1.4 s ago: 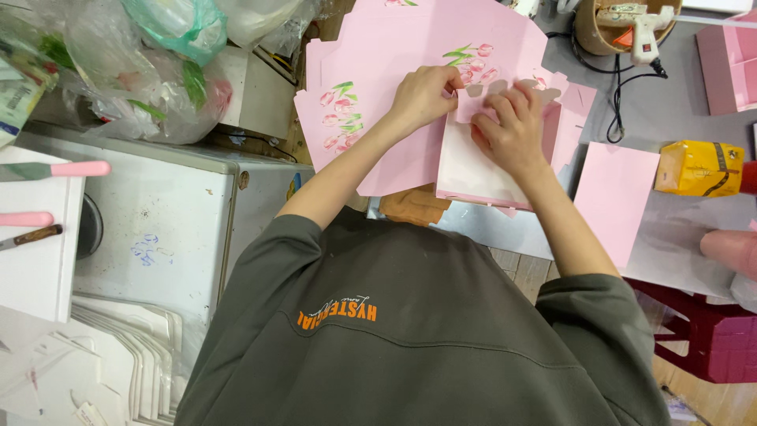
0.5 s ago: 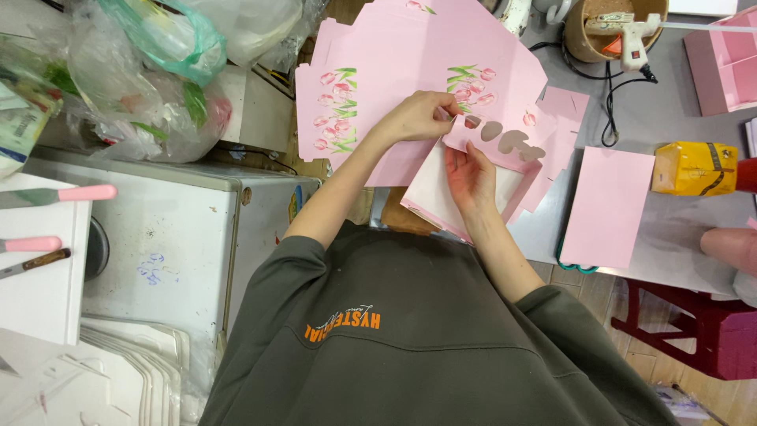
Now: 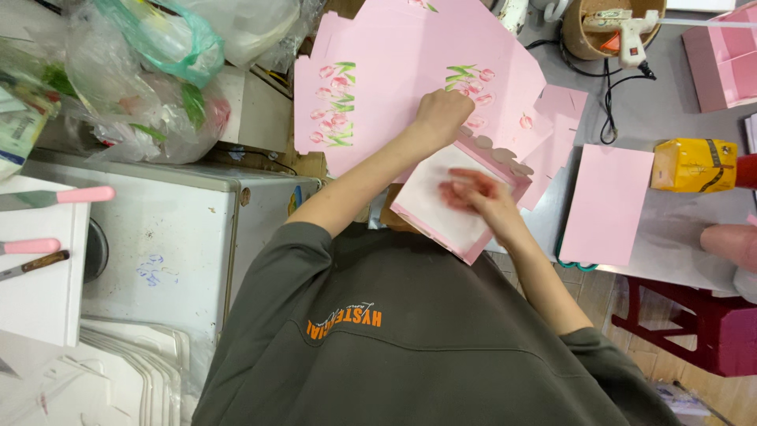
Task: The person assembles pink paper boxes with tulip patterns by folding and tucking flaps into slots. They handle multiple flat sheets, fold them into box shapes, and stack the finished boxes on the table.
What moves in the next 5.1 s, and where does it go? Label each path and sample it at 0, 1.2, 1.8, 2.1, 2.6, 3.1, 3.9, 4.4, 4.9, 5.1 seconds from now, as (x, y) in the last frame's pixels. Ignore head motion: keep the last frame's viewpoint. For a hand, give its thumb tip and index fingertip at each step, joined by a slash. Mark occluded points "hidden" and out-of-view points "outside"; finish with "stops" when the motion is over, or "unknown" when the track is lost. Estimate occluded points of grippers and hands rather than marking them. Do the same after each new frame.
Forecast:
pink tulip paper box: (459, 195) (462, 181) (480, 155) (474, 159) (467, 183) (689, 111) outside stops
pink tulip foldable box sheet: (402, 95) (402, 95) (402, 95) (402, 95) (402, 95) (402, 95) (402, 95) (402, 95) (493, 101) (483, 93)
left hand: (453, 120)/(458, 115) (436, 116)/(443, 107) (450, 94)/(455, 84) (433, 86)/(450, 88) (436, 130)/(444, 115) (490, 211)/(497, 141) (540, 412)/(559, 412) (425, 204)/(445, 132) (450, 172)/(474, 159) (459, 165)/(461, 116)
right hand: (465, 180)/(455, 164) (517, 167)/(523, 156) (541, 130)/(546, 127) (537, 127)/(540, 122) (564, 156)/(537, 153) (679, 176)/(656, 168) (704, 144)/(713, 141) (499, 189)/(511, 146) (657, 154)/(627, 111) (551, 214)/(537, 161)

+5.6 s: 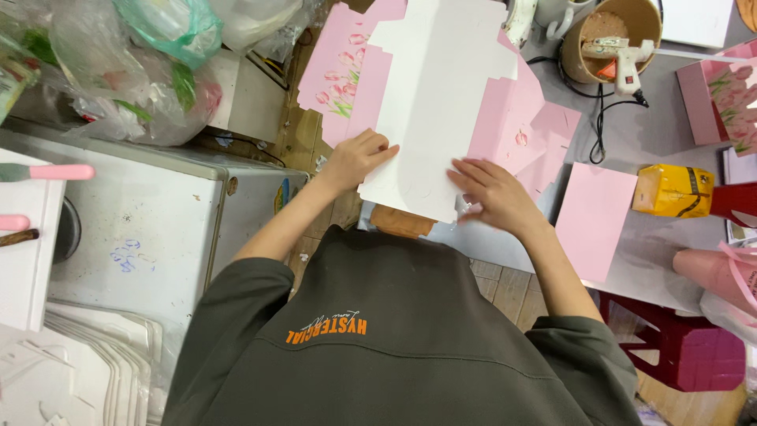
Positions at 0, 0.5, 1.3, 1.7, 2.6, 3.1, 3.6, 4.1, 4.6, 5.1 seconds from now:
pink tulip foldable box sheet: (435, 104) (433, 83) (433, 91) (434, 81) (451, 75) (449, 90) (456, 83) (490, 85) (442, 135) (423, 141)
stack of flat pink tulip sheets: (361, 89) (361, 89) (361, 89) (361, 89) (361, 89) (361, 89) (361, 89) (396, 72) (520, 83) (510, 122)
left hand: (382, 157)/(394, 147) (383, 142)/(375, 122) (386, 151)/(394, 145) (403, 140)/(398, 133) (386, 163)/(400, 149) (403, 164)/(414, 149) (410, 131)/(403, 102) (415, 75)/(403, 15) (402, 194)/(435, 153) (362, 171)/(381, 161)
right hand: (460, 222)/(452, 171) (477, 153)/(480, 141) (460, 172)/(452, 157) (455, 149)/(461, 138) (466, 171)/(454, 161) (458, 178)/(454, 157) (463, 150)/(484, 114) (453, 151)/(478, 123) (470, 182)/(447, 160) (452, 208)/(452, 174)

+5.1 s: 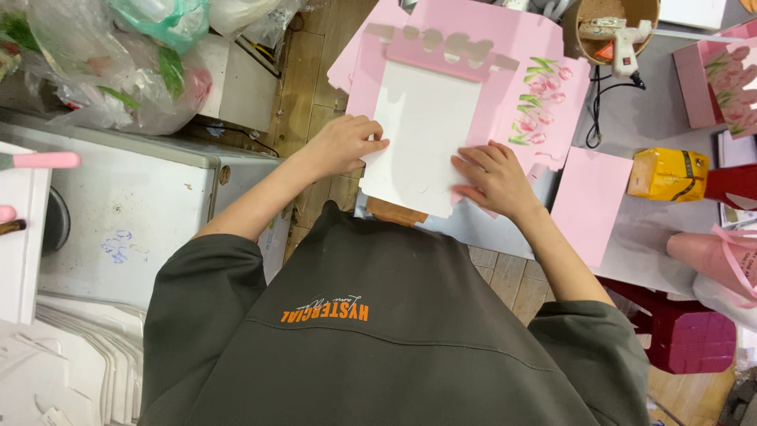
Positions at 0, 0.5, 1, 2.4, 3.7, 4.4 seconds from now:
pink tulip foldable box sheet: (426, 124) (435, 86) (440, 78) (435, 102) (440, 78) (439, 78)
stack of flat pink tulip sheets: (515, 101) (515, 101) (515, 101) (515, 101) (444, 192) (425, 176)
left hand: (363, 156)/(382, 146) (386, 123)/(379, 80) (392, 140)/(404, 73) (398, 161)/(419, 146) (434, 153)/(454, 133) (386, 144)/(388, 120)
right hand: (454, 192)/(454, 159) (461, 148)/(490, 113) (447, 152)/(470, 99) (452, 171)/(444, 151) (455, 151)/(462, 121) (460, 165)/(466, 136)

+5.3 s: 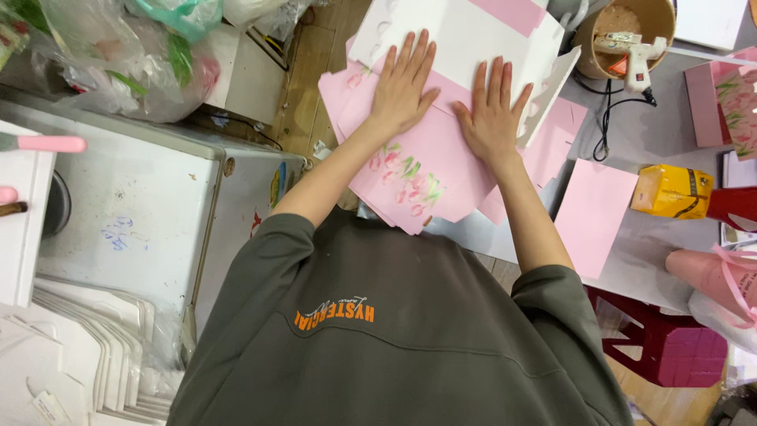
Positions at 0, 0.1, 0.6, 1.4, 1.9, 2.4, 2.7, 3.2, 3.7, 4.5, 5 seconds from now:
pink tulip foldable box sheet: (473, 41) (476, 45) (503, 114) (456, 106) (452, 110) (444, 104) (444, 92) (474, 86) (471, 119) (440, 122) (440, 159)
stack of flat pink tulip sheets: (426, 148) (426, 144) (423, 80) (566, 86) stops
left hand: (445, 88)/(434, 36) (449, 67)/(435, 13) (502, 84)/(498, 19) (425, 150)/(431, 110) (415, 154)/(412, 123) (367, 113)/(351, 93) (372, 88)/(346, 61) (396, 102)/(392, 73) (396, 137)/(376, 111) (371, 70)/(356, 60) (392, 95)/(396, 100)
right hand: (453, 102)/(485, 63) (448, 106)/(487, 68) (462, 171)/(451, 139) (466, 154)/(478, 121) (462, 170)/(470, 146) (433, 163)/(424, 147) (422, 137)/(419, 118) (419, 135)/(413, 116) (396, 148)/(401, 112) (483, 77)/(492, 51) (499, 120)/(494, 109)

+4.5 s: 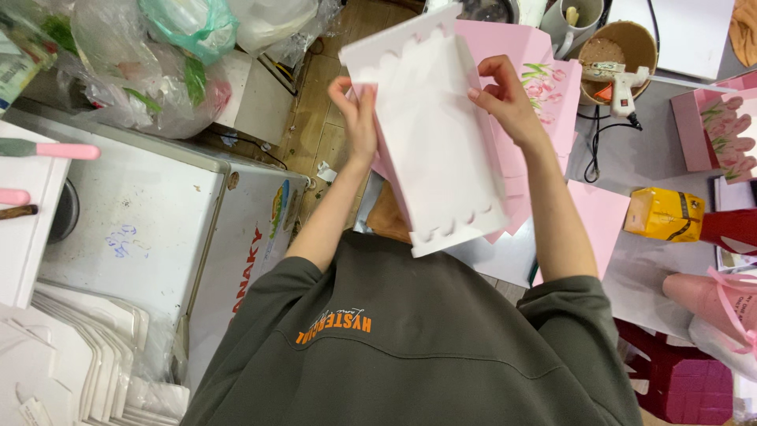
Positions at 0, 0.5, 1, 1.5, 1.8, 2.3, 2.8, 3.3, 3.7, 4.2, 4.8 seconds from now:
pink tulip foldable box sheet: (432, 136) (432, 172) (442, 180) (448, 175) (456, 183) (446, 190) (439, 197) stops
left hand: (368, 88)/(355, 79) (387, 110)/(391, 115) (410, 112)/(405, 111) (441, 128)/(428, 124) (498, 127)/(482, 145) (443, 132)/(445, 132) (427, 125)/(424, 120) (410, 155)/(421, 133) (420, 131)/(429, 123) (463, 148)/(475, 125) (492, 148)/(495, 145)
right hand: (471, 95)/(480, 72) (488, 136)/(484, 127) (498, 148)/(503, 143) (509, 138)/(519, 113) (517, 129)/(525, 115) (513, 160)/(517, 146) (500, 157)/(507, 157) (502, 159)/(502, 154) (490, 166)/(511, 146) (500, 162)/(506, 149) (503, 159)/(508, 148)

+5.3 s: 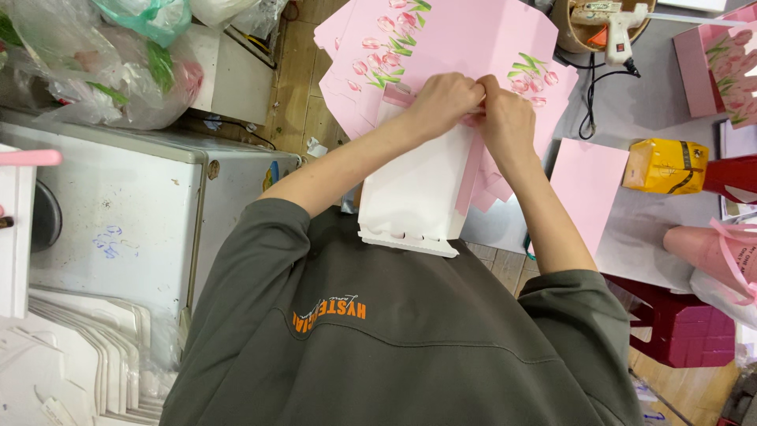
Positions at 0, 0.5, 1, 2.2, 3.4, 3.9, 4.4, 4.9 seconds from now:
pink tulip foldable box sheet: (423, 175) (419, 166) (432, 130) (454, 83) (436, 109) (431, 131) (426, 105) (427, 92)
left hand: (472, 110)/(470, 101) (391, 77)/(396, 71) (378, 108)/(396, 96) (384, 88)/(372, 59) (375, 104)/(358, 84) (380, 142)/(378, 117) (396, 171)/(397, 152) (398, 166)/(394, 139)
right hand: (469, 117)/(483, 92) (487, 110)/(481, 98) (525, 83)/(543, 57) (518, 91)/(538, 73) (500, 126)/(528, 108) (487, 158)/(491, 141) (474, 162)/(467, 153) (481, 146)/(475, 138)

